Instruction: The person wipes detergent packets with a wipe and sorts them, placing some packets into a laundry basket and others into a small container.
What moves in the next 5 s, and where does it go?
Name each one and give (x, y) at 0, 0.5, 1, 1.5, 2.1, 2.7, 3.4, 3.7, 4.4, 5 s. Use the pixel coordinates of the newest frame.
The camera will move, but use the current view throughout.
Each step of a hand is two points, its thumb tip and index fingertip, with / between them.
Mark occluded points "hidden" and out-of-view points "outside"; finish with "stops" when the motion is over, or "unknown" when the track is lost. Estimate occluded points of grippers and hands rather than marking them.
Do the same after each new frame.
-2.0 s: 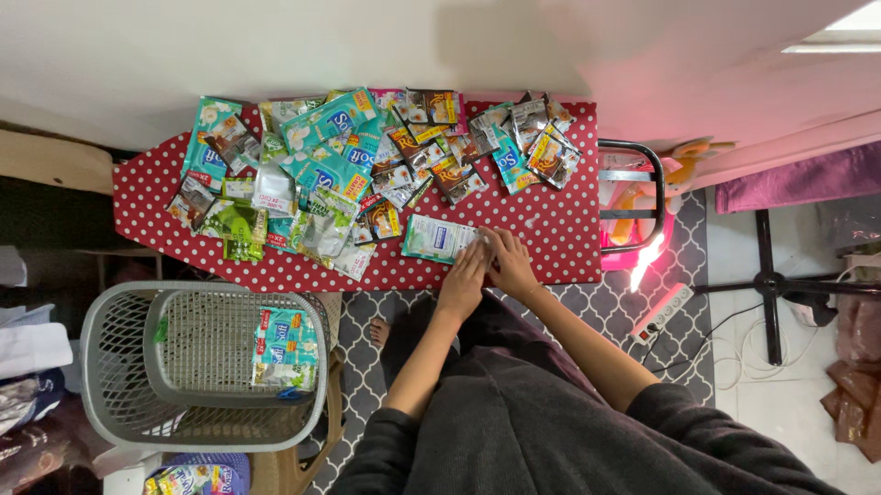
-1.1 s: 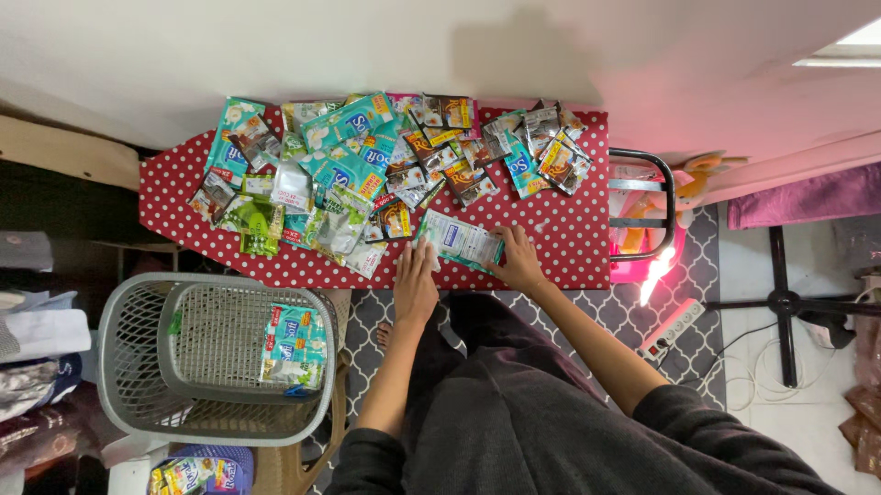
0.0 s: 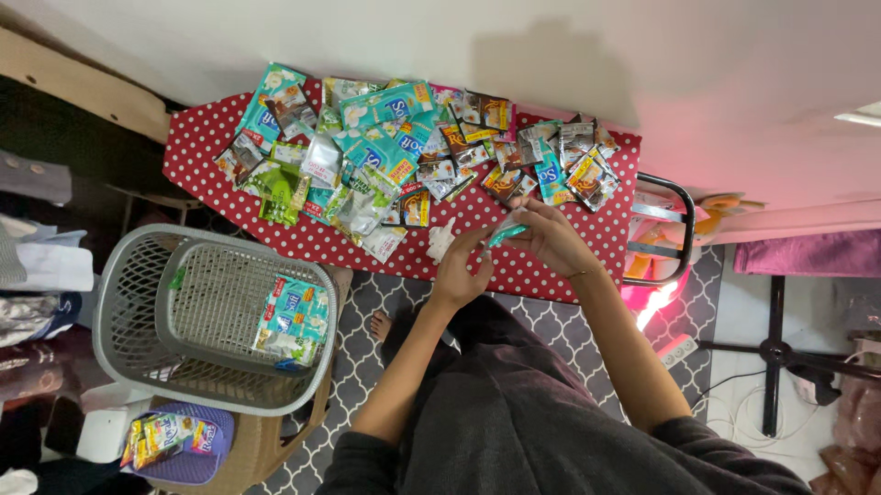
teal So Soft detergent packet: (507, 231) (397, 257) (286, 322) (253, 316) (279, 298) (279, 288) (292, 277) stops
crumpled white wipe: (440, 241) (440, 241) (440, 241) (440, 241) (440, 241) (440, 241) (440, 241) (440, 241) (444, 242) (471, 221)
brown and yellow sachet: (508, 184) (508, 184) (508, 184) (508, 184) (508, 184) (508, 184) (508, 184) (508, 184) (495, 214) (480, 232)
left hand: (487, 260)/(492, 229) (386, 272)/(388, 278) (285, 339)/(292, 334) (259, 333)/(257, 330) (279, 312)/(277, 309) (274, 309)/(271, 303) (255, 322)/(258, 315) (301, 286)/(303, 274) (445, 263)/(455, 247) (468, 234)/(479, 226)
right hand: (519, 211)/(512, 205) (419, 250)/(417, 237) (303, 321)/(288, 298) (270, 320)/(263, 295) (292, 307)/(292, 280) (297, 320)/(295, 295) (311, 293)/(299, 290) (398, 270)/(383, 259) (511, 263)/(499, 234) (504, 280)/(485, 251)

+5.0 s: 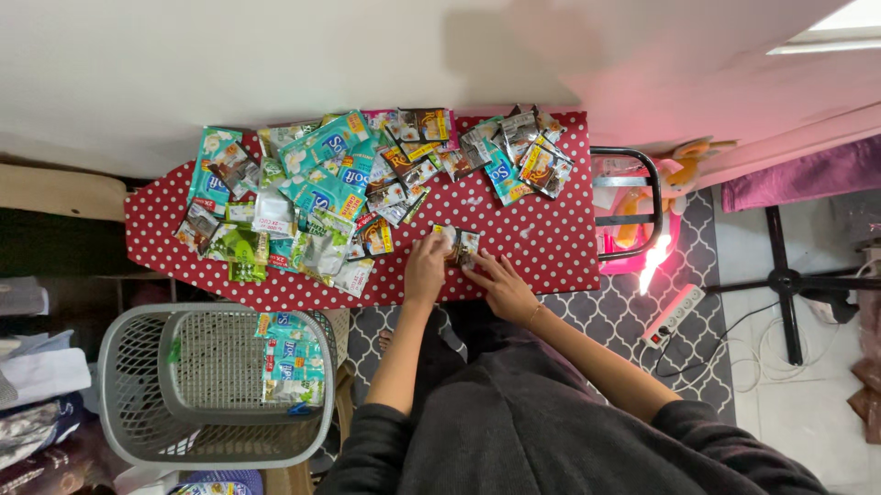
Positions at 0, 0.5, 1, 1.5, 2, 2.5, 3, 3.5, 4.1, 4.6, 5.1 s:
crumpled white wipe: (446, 237) (452, 219) (421, 246) (400, 258) (471, 247) (463, 231) (458, 265) (407, 235) (413, 258) stops
brown and yellow sachet: (457, 246) (461, 246) (451, 243) (451, 241) (453, 243) (463, 255) (457, 250) (470, 246) (440, 255) (418, 290) (353, 369)
left hand: (443, 254)/(452, 243) (449, 240)/(460, 218) (422, 262)/(429, 242) (402, 270)/(401, 248) (461, 268)/(471, 249) (449, 253)/(466, 238) (440, 284)/(455, 265) (416, 253)/(419, 233) (428, 265)/(433, 260) (389, 316)/(380, 299) (303, 423)/(297, 416)
right hand: (490, 292)/(464, 268) (487, 291)/(462, 266) (484, 286)/(461, 265) (470, 252)/(463, 237) (475, 254)/(468, 253) (474, 250)/(467, 254) (477, 251)/(472, 254) (489, 249)/(482, 248) (451, 285)/(448, 264) (426, 285)/(422, 275) (354, 367)/(351, 356)

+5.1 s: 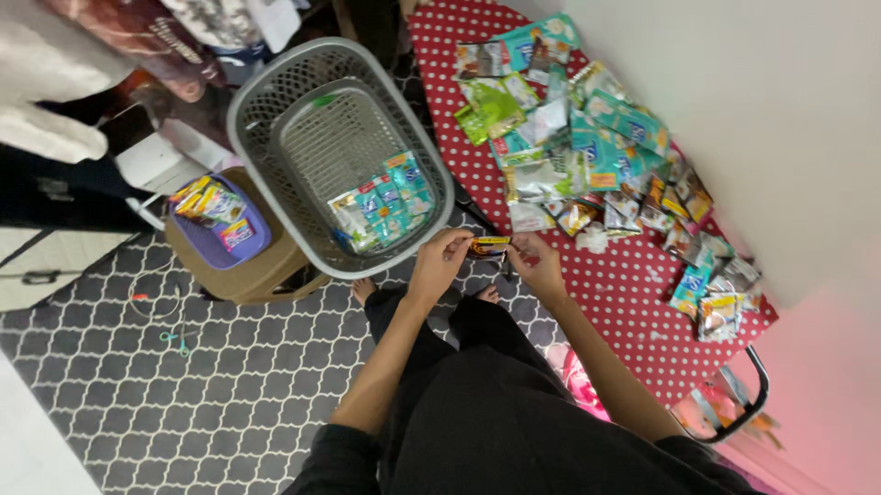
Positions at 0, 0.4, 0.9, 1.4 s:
brown and yellow sachet: (490, 247) (353, 255) (258, 249) (250, 251)
left hand: (469, 242)/(468, 233) (331, 259)/(331, 252) (246, 252)/(244, 251) (237, 266)/(238, 258)
right hand: (508, 249)/(513, 241) (374, 250)/(370, 236) (274, 246)/(272, 243) (277, 247)/(247, 232)

